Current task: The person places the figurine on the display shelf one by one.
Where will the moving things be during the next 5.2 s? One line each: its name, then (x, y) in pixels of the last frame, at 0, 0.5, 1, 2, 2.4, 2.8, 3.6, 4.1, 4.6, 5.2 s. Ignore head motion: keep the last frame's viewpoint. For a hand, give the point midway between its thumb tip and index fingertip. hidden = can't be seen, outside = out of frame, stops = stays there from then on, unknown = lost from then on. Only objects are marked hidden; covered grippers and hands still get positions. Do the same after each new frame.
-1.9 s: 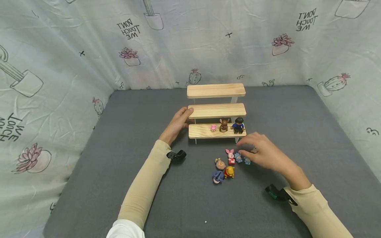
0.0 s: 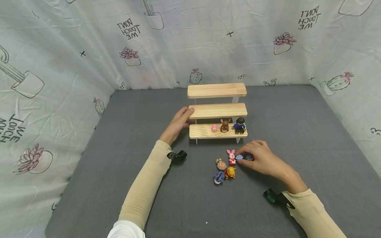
small light blue figurine: (239, 157) (239, 154) (233, 147) (223, 128) (215, 123) (213, 118) (207, 117) (204, 119) (202, 123) (202, 126)
right hand: (236, 160) (237, 155) (230, 149) (221, 131) (214, 125) (212, 121) (205, 118) (201, 120) (200, 125) (200, 129)

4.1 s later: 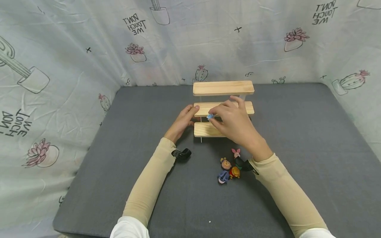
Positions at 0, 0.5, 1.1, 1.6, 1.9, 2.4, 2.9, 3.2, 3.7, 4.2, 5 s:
small light blue figurine: (211, 117) (209, 121) (208, 124) stops
right hand: (208, 118) (206, 123) (206, 127) (206, 129) (206, 129) (207, 129) (207, 129) (206, 130) (206, 130) (207, 128) (207, 124)

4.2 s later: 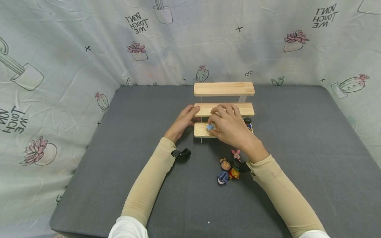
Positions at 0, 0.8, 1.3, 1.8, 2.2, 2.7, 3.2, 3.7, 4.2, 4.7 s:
right hand: (208, 130) (208, 126) (215, 130) (230, 154) (233, 163) (231, 172) (229, 177) (230, 176) (231, 171) (234, 165)

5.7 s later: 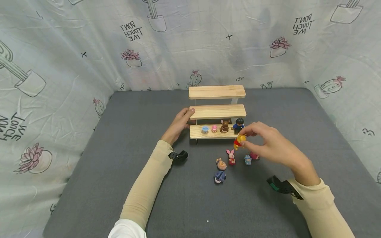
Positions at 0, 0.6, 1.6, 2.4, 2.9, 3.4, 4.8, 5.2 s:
yellow Winnie the Pooh figurine: (240, 141) (242, 128) (245, 106) (243, 99) (241, 99) (241, 101) (238, 107) (238, 107)
right hand: (240, 141) (244, 128) (247, 104) (244, 94) (242, 94) (242, 96) (239, 103) (238, 102)

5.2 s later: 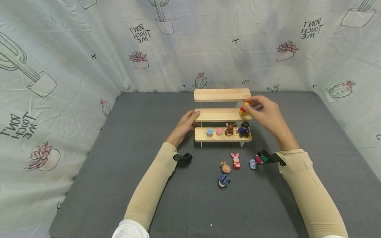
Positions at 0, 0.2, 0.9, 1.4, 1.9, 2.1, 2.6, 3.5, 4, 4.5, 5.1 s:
right hand: (245, 103) (246, 102) (261, 101) (264, 114) (265, 127) (265, 130) (266, 137) (262, 150) (260, 153) (260, 156) (260, 157)

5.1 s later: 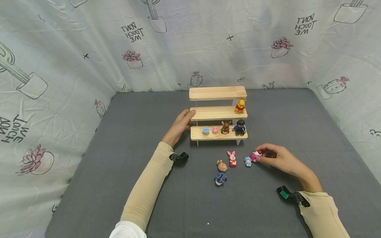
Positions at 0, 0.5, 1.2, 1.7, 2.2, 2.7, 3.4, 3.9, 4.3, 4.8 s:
magenta and white bear figurine: (256, 156) (256, 154) (260, 145) (264, 132) (263, 116) (252, 104) (235, 97) (228, 96) (225, 99) (225, 103)
right hand: (256, 156) (257, 153) (261, 144) (265, 131) (265, 116) (253, 104) (236, 95) (230, 94) (226, 97) (226, 101)

